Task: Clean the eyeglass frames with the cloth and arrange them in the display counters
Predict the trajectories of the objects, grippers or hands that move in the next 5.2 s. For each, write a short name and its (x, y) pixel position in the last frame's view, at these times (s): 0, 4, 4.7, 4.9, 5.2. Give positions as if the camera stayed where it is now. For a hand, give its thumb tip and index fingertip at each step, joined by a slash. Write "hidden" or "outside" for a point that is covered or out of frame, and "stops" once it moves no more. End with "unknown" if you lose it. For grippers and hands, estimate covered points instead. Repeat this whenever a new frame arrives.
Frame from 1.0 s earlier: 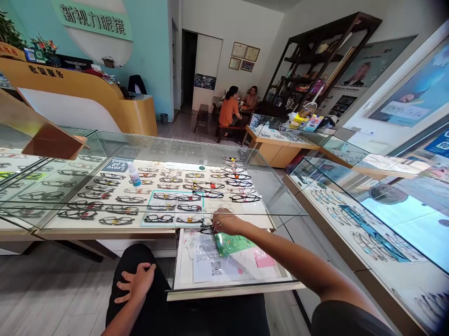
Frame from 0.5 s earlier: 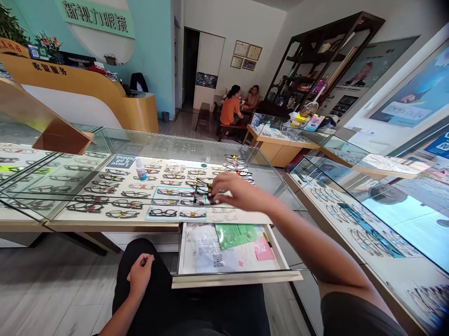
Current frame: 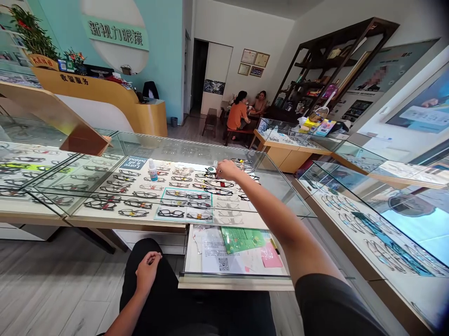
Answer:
red eyeglasses with yellow tag: hidden (224, 210) (218, 162) stops
right hand: (218, 174)/(217, 176) (224, 216)/(223, 216) (220, 164)/(221, 168) (217, 162)/(217, 166) (215, 162)/(215, 164)

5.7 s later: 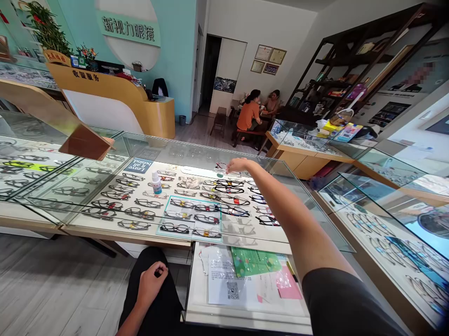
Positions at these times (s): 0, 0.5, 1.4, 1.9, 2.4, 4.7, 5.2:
right hand: (228, 173)/(227, 175) (226, 176)/(226, 178) (230, 165)/(230, 166) (231, 170)/(226, 166) (230, 170)/(225, 165) unknown

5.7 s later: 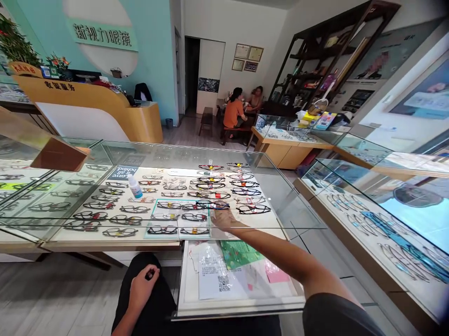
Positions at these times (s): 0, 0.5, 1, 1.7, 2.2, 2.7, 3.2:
thin pale eyeglasses with white tag: (217, 216) (202, 233) (210, 159) (209, 159) (209, 161) stops
left hand: (159, 268)/(156, 275) (155, 268)/(156, 274) (157, 270)/(154, 277) (157, 269)/(154, 277) (159, 269)/(156, 276) (157, 270)/(155, 277) (188, 250)/(181, 265)
right hand: (208, 224)/(209, 215) (199, 259)/(198, 243) (204, 151)/(211, 163) (202, 154)/(211, 162) (204, 156)/(211, 164) (210, 184)/(212, 188) (290, 187)/(292, 192)

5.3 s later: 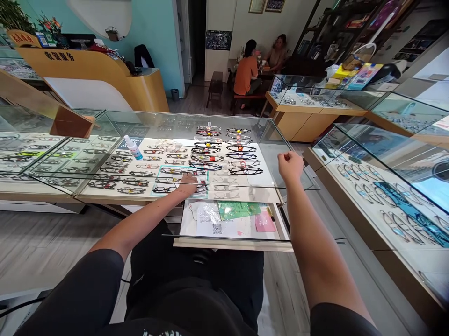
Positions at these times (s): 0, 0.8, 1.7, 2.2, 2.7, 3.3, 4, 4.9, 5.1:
black eyeglasses with red tag: (193, 189) (194, 205) (177, 153) stops
cream cleaning cloth: hidden hidden (278, 140) (285, 150) (286, 150) (281, 154) (285, 163) stops
left hand: (203, 187)/(201, 180) (178, 213)/(172, 209) (167, 159)/(165, 159) (170, 162)/(169, 161) (171, 163)/(173, 158) (171, 160)/(170, 157) (102, 135)/(103, 139) (126, 145)/(127, 147) (125, 144)/(127, 146)
right hand: (280, 154)/(281, 160) (194, 150)/(197, 152) (277, 144)/(277, 143) (285, 153)/(286, 152) (286, 153)/(286, 152) (280, 151)/(282, 156) (211, 187)/(216, 189) unknown

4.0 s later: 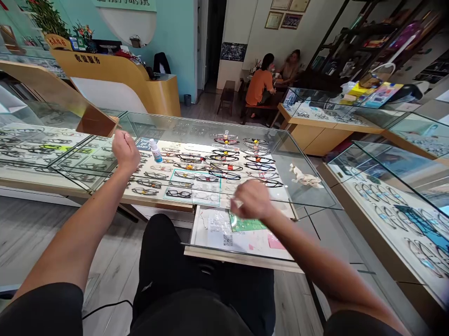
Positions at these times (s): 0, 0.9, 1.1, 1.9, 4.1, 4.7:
dark eyeglasses with small tag: hidden hidden (208, 191) (192, 147) hidden hidden
left hand: (129, 135)/(130, 139) (146, 147)/(147, 148) (146, 146)/(147, 147) (146, 148)/(146, 149) (144, 143)/(141, 146) (144, 142)/(140, 144)

